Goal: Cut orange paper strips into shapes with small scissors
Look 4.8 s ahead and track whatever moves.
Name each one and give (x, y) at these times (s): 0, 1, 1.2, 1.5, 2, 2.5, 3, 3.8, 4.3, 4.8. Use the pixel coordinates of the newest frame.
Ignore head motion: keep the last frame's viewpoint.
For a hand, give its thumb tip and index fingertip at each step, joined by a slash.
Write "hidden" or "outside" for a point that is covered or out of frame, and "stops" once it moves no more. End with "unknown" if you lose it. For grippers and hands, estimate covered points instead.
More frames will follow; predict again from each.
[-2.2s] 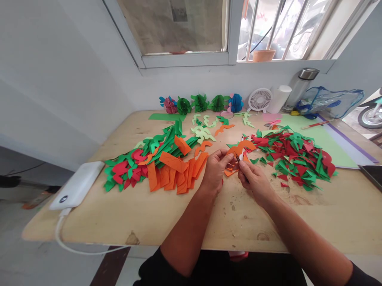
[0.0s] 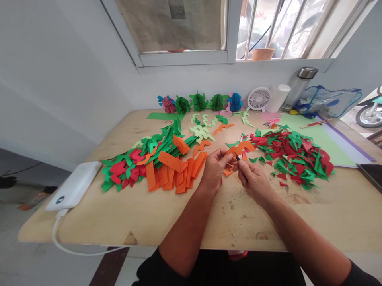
small black scissors: (238, 160) (239, 160) (239, 160) (239, 160) (238, 159) (242, 161) (247, 161) (249, 158) stops
right hand: (238, 160)/(236, 173) (239, 160)/(235, 172) (239, 160)/(237, 173) (239, 159)/(242, 174) (238, 160)/(243, 176) (235, 163)/(236, 169) (237, 161)/(239, 166) (240, 159)/(243, 167) stops

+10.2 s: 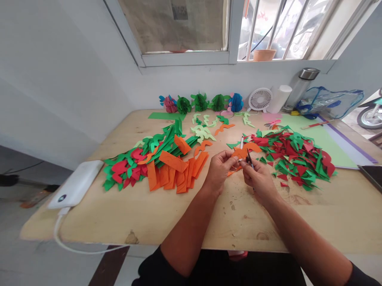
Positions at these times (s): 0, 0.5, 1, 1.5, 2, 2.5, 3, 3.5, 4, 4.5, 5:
small black scissors: (249, 160) (249, 160) (250, 159) (249, 160) (249, 160) (249, 160) (250, 159) (249, 160) (247, 170) (245, 167) (242, 162)

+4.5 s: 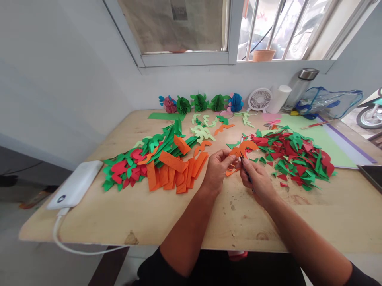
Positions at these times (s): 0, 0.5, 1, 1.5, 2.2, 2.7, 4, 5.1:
small black scissors: (244, 167) (241, 162) (240, 160) stops

